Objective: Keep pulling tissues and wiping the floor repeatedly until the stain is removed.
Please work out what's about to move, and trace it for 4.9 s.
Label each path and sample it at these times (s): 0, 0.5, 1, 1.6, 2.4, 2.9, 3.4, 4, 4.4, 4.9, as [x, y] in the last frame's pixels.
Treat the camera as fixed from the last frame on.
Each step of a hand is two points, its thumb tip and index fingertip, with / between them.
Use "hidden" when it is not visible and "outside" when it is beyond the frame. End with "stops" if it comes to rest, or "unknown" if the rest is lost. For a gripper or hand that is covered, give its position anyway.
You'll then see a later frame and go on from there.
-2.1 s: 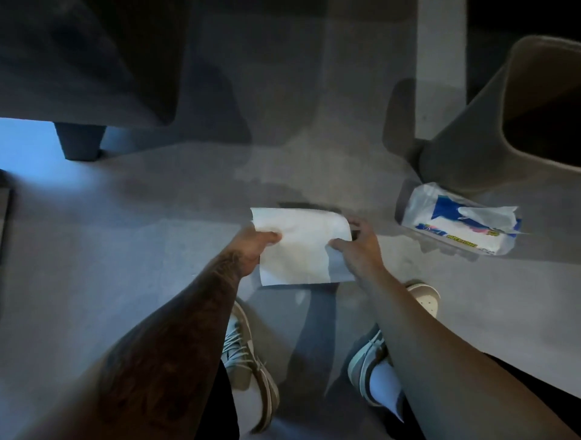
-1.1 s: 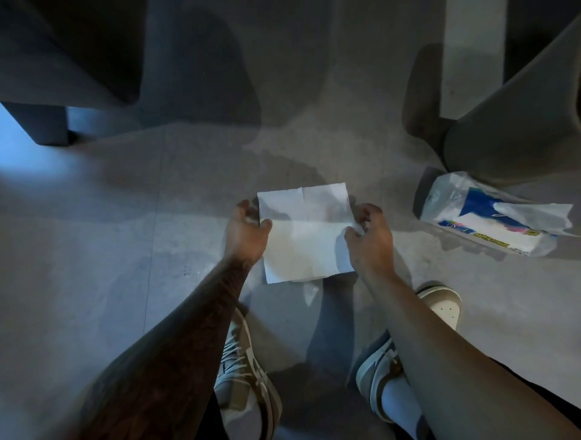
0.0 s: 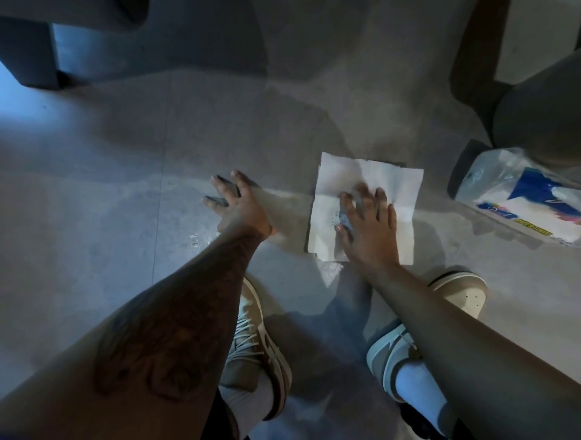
white paper tissue: [364, 210] [325, 203] [344, 167] [323, 189] [381, 198] [369, 211] [301, 233] [273, 189] [349, 160] [381, 200]
left hand: [275, 228]/[233, 172] [274, 228]/[234, 171] [273, 227]/[234, 170] [274, 229]/[232, 172] [253, 241]/[211, 186] [248, 256]/[205, 201] stops
right hand: [340, 226]/[348, 195] [312, 222]/[307, 203] [362, 164]/[378, 158] [329, 205]/[331, 185] [395, 200]/[395, 184] [379, 213]/[376, 199] [307, 240]/[302, 229] [284, 195]/[281, 188] [350, 164]/[341, 156] [390, 204]/[385, 191]

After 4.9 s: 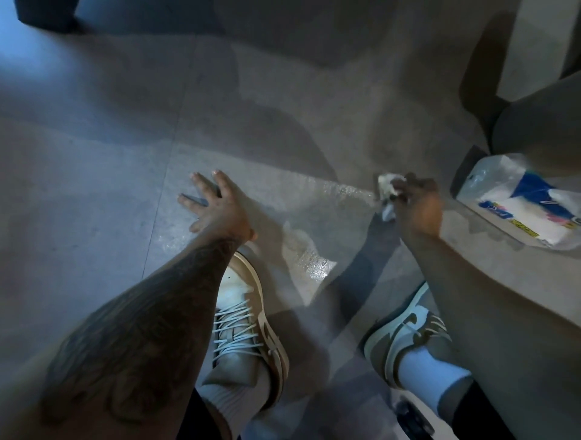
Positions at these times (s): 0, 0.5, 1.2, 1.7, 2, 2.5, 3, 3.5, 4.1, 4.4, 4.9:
white paper tissue: [389, 193] [345, 219] [340, 182] [282, 148] [387, 124] [326, 165] [359, 181] [383, 165] [326, 215] [341, 179] [303, 155]
right hand: [398, 197]/[394, 185] [352, 220]/[346, 211] [345, 202]/[346, 183] [290, 157]/[293, 149] [389, 131]/[398, 123] [336, 174]/[332, 163] [369, 194]/[362, 185] [393, 182]/[387, 170] [341, 226]/[334, 221] [347, 189]/[342, 178] [315, 161]/[315, 158]

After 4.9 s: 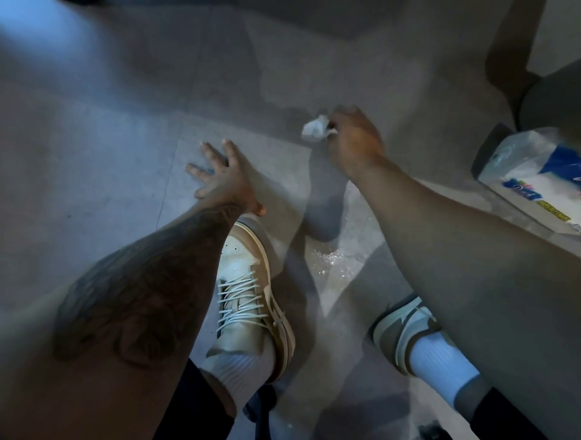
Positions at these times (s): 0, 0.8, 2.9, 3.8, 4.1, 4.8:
white paper tissue: [317, 129] [358, 218] [339, 211] [352, 159] [431, 134] [543, 99]
left hand: [265, 213]/[228, 142] [266, 215]/[229, 142] [269, 206]/[227, 135] [270, 206]/[231, 136] [269, 206]/[228, 137] [527, 147]/[526, 141]
right hand: [330, 134]/[329, 132] [373, 219]/[361, 214] [352, 210]/[349, 210] [364, 164]/[358, 164] [443, 142]/[439, 135] [549, 133]/[547, 108]

